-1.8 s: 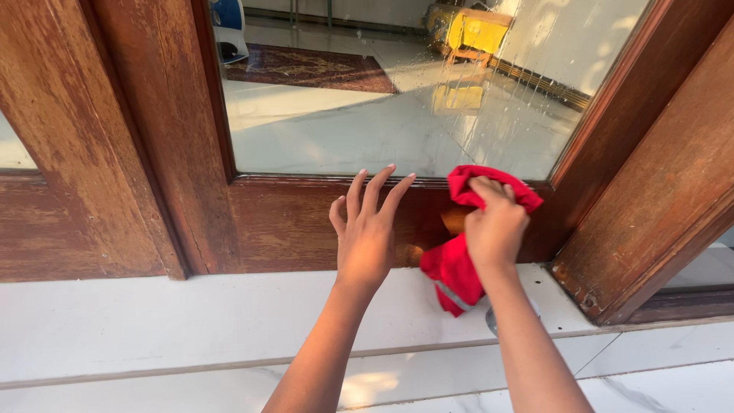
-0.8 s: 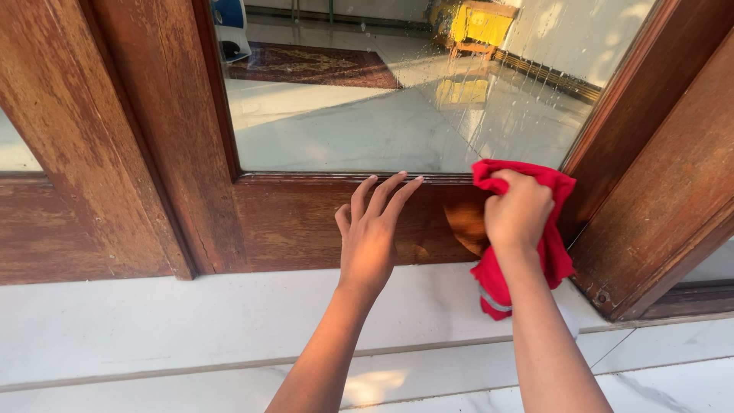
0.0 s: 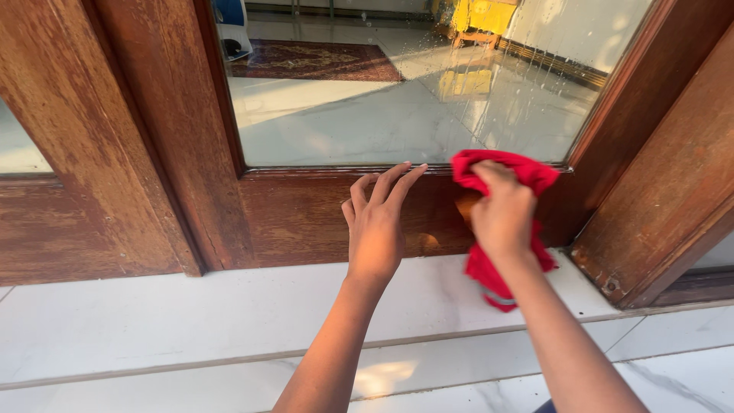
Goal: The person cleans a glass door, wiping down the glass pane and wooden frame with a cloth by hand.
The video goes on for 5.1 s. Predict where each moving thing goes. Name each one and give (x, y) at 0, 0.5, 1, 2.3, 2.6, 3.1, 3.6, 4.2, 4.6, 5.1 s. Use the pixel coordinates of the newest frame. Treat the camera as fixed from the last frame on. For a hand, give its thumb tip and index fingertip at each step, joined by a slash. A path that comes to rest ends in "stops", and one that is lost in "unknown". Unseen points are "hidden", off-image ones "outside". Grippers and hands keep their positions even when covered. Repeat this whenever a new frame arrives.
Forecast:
red cloth: (505, 224) (564, 228) (544, 223) (513, 235) (490, 238) (434, 240) (389, 240) (337, 226) (357, 212) (374, 215)
left hand: (383, 221)/(420, 167) (378, 222)/(411, 164) (354, 210)/(388, 160) (340, 220)/(383, 162) (337, 223)/(377, 163) (326, 211)/(362, 155) (301, 214)/(336, 154) (280, 192)/(296, 130) (318, 177)/(300, 126) (348, 182)/(363, 185)
right hand: (495, 194)/(482, 162) (601, 175)/(608, 151) (562, 167)/(567, 154) (525, 176)/(534, 170) (504, 180)/(514, 172) (443, 178)/(451, 174) (390, 174)/(396, 171) (350, 173)/(352, 155) (383, 145)/(380, 132) (411, 136)/(402, 128)

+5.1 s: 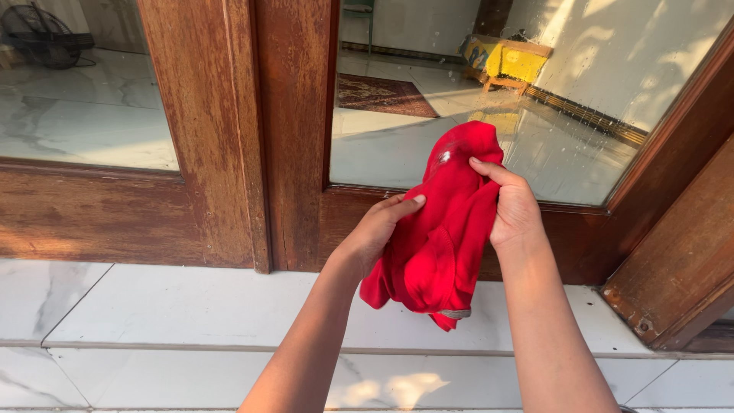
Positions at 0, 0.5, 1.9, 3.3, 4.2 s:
red cloth: (438, 226) (444, 225) (425, 257) (466, 224) (421, 191)
left hand: (423, 195)/(428, 200) (409, 190)/(392, 173) (407, 187)/(410, 178) (402, 193)/(411, 179) (336, 181)/(342, 165)
right hand: (476, 160)/(467, 153) (490, 180)/(488, 164) (495, 247)/(484, 242) (437, 209)/(443, 175) (399, 162)/(396, 128)

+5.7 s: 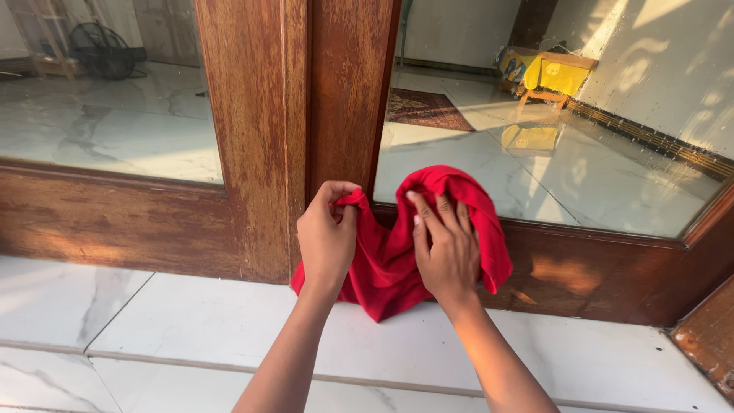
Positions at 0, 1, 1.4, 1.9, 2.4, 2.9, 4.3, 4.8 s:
red cloth: (413, 243) (393, 246) (431, 250) (428, 261) (413, 259) (413, 255) (427, 228) (413, 222)
left hand: (349, 204)/(354, 191) (373, 199)/(376, 184) (375, 201)/(381, 185) (375, 201)/(378, 186) (376, 203)/(380, 189) (384, 205)/(392, 190) (360, 200)/(365, 185) (363, 193)/(366, 178)
right hand: (416, 217)/(412, 191) (405, 206)/(396, 189) (432, 206)/(434, 181) (486, 218)/(485, 203) (454, 215)/(448, 205) (419, 214)/(416, 199) (405, 199)/(407, 155) (377, 205)/(385, 156)

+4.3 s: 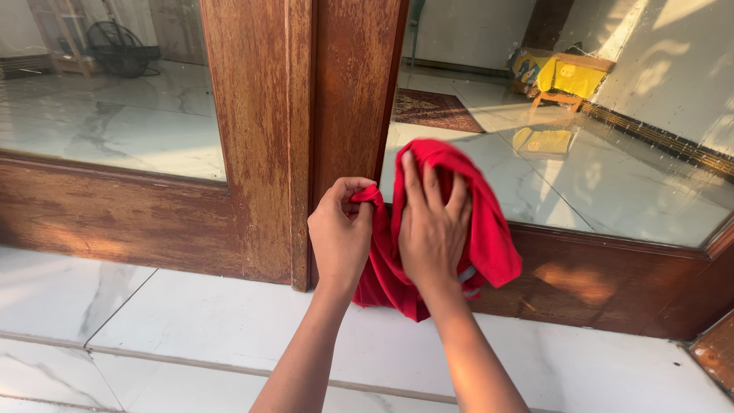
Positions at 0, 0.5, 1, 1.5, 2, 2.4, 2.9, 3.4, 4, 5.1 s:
red cloth: (434, 229) (419, 224) (422, 220) (467, 247) (515, 220) (503, 239) (506, 255) (520, 231) (483, 209) (485, 184)
left hand: (365, 200)/(370, 185) (367, 193)/(371, 178) (362, 191)/(367, 175) (378, 193)/(383, 177) (419, 195)/(422, 181) (453, 207)/(459, 192) (439, 200)/(441, 186) (425, 182)/(425, 170) (409, 176)/(410, 165) (437, 106)/(430, 99)
right hand: (411, 200)/(413, 154) (383, 206)/(390, 155) (391, 196)/(395, 146) (481, 203)/(520, 172) (521, 168)/(559, 124) (485, 212)/(507, 165) (496, 221)/(535, 181) (550, 179)/(597, 145) (502, 155)/(530, 112) (467, 163)/(467, 109)

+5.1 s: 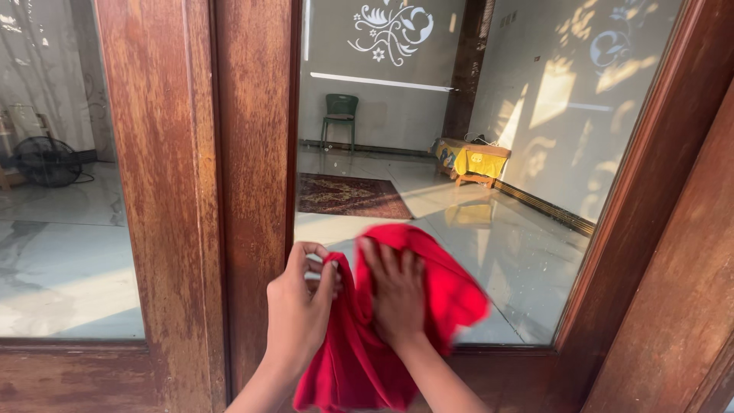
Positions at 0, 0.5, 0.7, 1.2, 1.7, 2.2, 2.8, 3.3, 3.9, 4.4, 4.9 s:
red cloth: (384, 312) (460, 238) (434, 283) (511, 209) (469, 262) (496, 264) (516, 201) (459, 280) (523, 306) (499, 222) (482, 313)
left hand: (333, 265)/(328, 259) (431, 252)/(417, 198) (413, 292)/(409, 242) (493, 221)/(489, 163) (458, 270)/(462, 215) (476, 255)/(479, 198) (501, 190)/(486, 133) (452, 278)/(455, 231) (505, 300)/(511, 259) (484, 231)/(475, 180) (460, 314)/(462, 271)
right hand: (377, 283)/(372, 241) (445, 200)/(492, 160) (424, 258)/(452, 219) (516, 179)/(549, 132) (475, 265)/(501, 209) (524, 255)/(550, 235) (540, 188)/(560, 153) (463, 278)/(471, 245) (530, 281)/(558, 262) (497, 208)/(518, 170) (486, 285)/(523, 265)

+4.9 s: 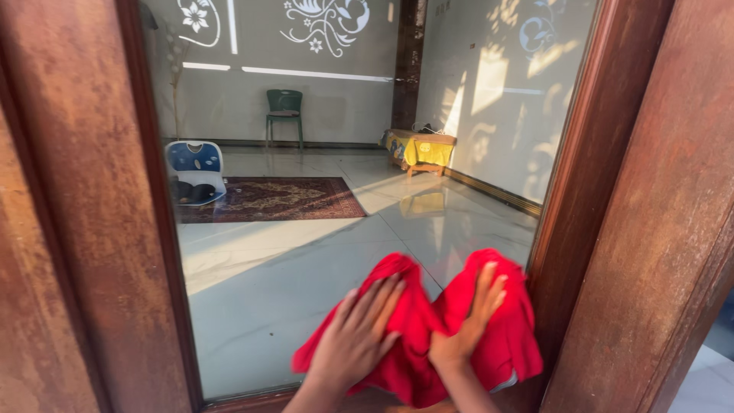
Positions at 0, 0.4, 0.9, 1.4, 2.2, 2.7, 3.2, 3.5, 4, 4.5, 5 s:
red cloth: (424, 329) (344, 185) (398, 292) (345, 75) (267, 209) (430, 233) (283, 182) (374, 148) (355, 229) (307, 114) (272, 286)
left hand: (400, 333)/(398, 284) (327, 197)/(297, 127) (370, 289)/(365, 226) (322, 74)/outside (246, 202)/(195, 144) (397, 226)/(386, 161) (260, 173)/(217, 121) (339, 132)/(306, 52) (336, 210)/(347, 147) (134, 99)/(99, 13) (57, 92)/outside
right hand: (429, 294)/(466, 267) (367, 179)/(352, 120) (417, 275)/(439, 242) (370, 56)/outside (275, 195)/(270, 145) (461, 209)/(473, 202) (303, 164)/(307, 109) (411, 125)/(431, 68) (333, 246)/(386, 187) (244, 137)/(250, 45) (238, 326)/(234, 275)

